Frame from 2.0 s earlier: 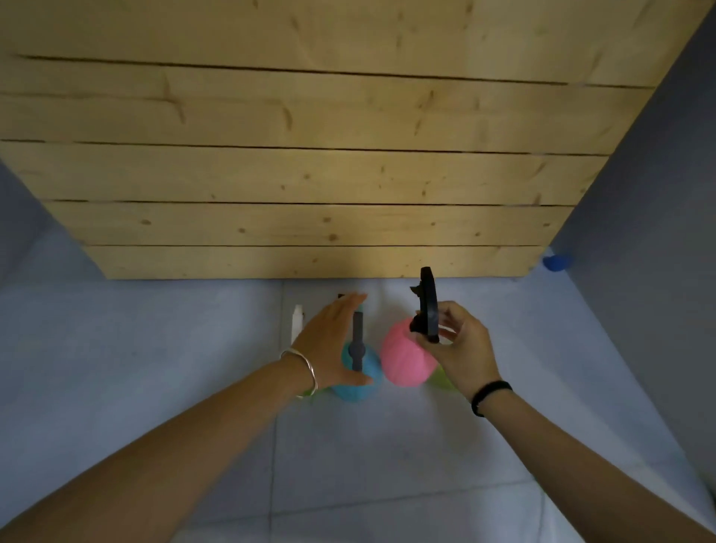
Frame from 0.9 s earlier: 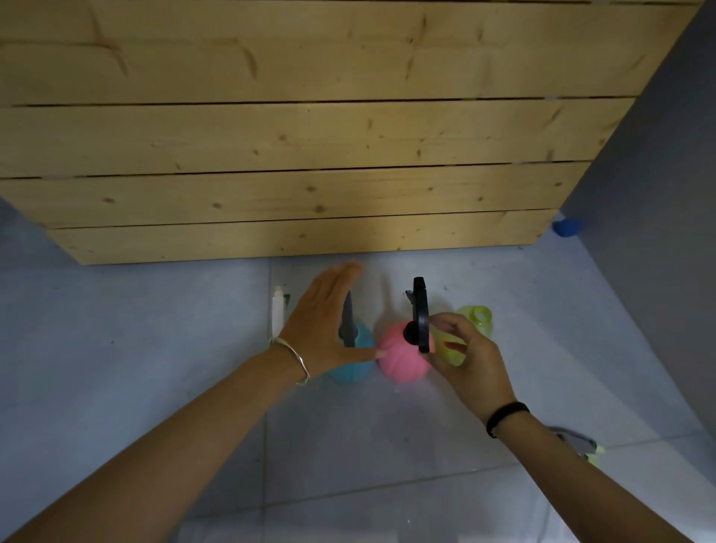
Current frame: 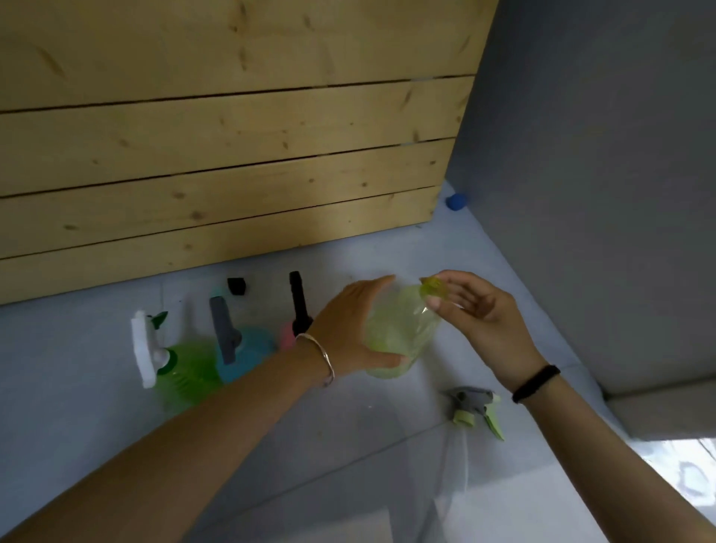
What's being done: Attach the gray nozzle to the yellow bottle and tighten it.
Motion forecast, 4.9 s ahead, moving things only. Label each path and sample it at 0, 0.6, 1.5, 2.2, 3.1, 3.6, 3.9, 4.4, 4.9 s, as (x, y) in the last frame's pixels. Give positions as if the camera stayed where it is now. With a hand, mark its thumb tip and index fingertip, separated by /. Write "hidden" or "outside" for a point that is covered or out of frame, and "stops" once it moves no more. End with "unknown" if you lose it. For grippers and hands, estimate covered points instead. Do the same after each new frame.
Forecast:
translucent yellow bottle: (401, 326) (416, 367) (414, 308) outside hidden hidden hidden hidden hidden
gray spray nozzle with green trigger: (474, 404) (470, 400) (655, 237) hidden hidden hidden hidden hidden hidden
left hand: (406, 363)/(397, 278) (434, 403)/(422, 342) (446, 356)/(423, 242) outside/(210, 247) outside/(235, 202) unknown
right hand: (428, 305)/(431, 282) (471, 399)/(481, 411) (583, 239)/(572, 228) unknown

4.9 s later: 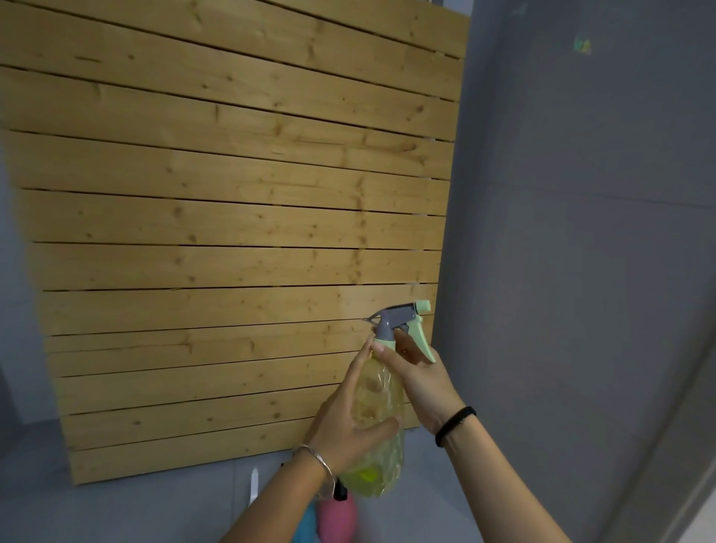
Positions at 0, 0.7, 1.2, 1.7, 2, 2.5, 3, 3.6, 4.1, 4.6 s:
translucent yellow bottle: (375, 425) (373, 422) (373, 423) (374, 411) (373, 418) (371, 414) (376, 415) (366, 409) (364, 403) (359, 411)
gray spray nozzle with green trigger: (398, 319) (386, 320) (391, 313) (411, 302) (410, 312) (415, 312) (416, 316) (397, 315) (404, 309) (383, 352)
left hand: (402, 418)/(372, 337) (403, 416)/(368, 335) (400, 398)/(380, 370) (389, 370)/(392, 369) (391, 383)/(395, 384) (391, 389)/(390, 376) (397, 390)/(395, 386) (396, 399)/(376, 370) (377, 385)/(378, 363) (380, 415)/(360, 385)
right hand: (373, 345)/(379, 332) (372, 343)/(374, 333) (377, 337)/(370, 333) (394, 323)/(383, 313) (395, 329)/(382, 322) (399, 330)/(381, 322) (402, 329)/(380, 327) (384, 332)/(376, 326) (384, 326)/(375, 324) (370, 373)/(372, 371)

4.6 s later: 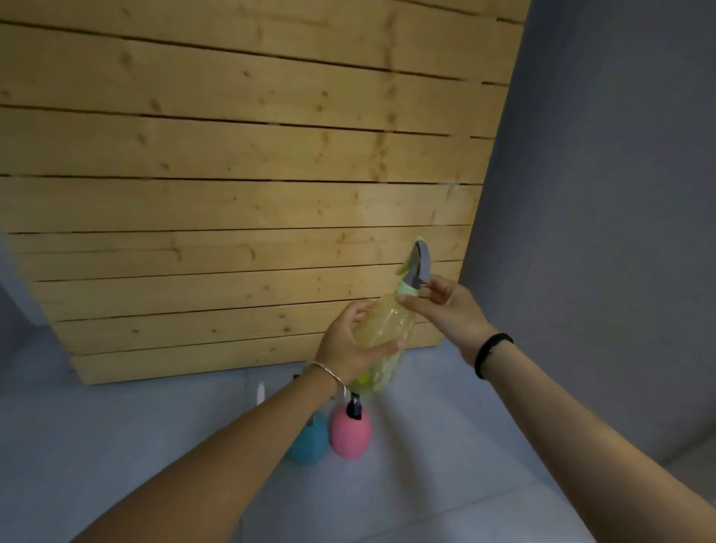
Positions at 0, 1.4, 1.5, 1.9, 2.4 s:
translucent yellow bottle: (380, 339) (388, 414) stops
gray spray nozzle with green trigger: (416, 266) (399, 378) stops
left hand: (406, 345)/(381, 307) (363, 420)/(354, 363) (363, 420)/(354, 363) (364, 418)/(353, 363) (366, 411)/(351, 361)
right hand: (396, 294)/(400, 291) (397, 376)/(390, 391) (396, 375)/(389, 391) (394, 381)/(391, 400) (397, 384)/(390, 396)

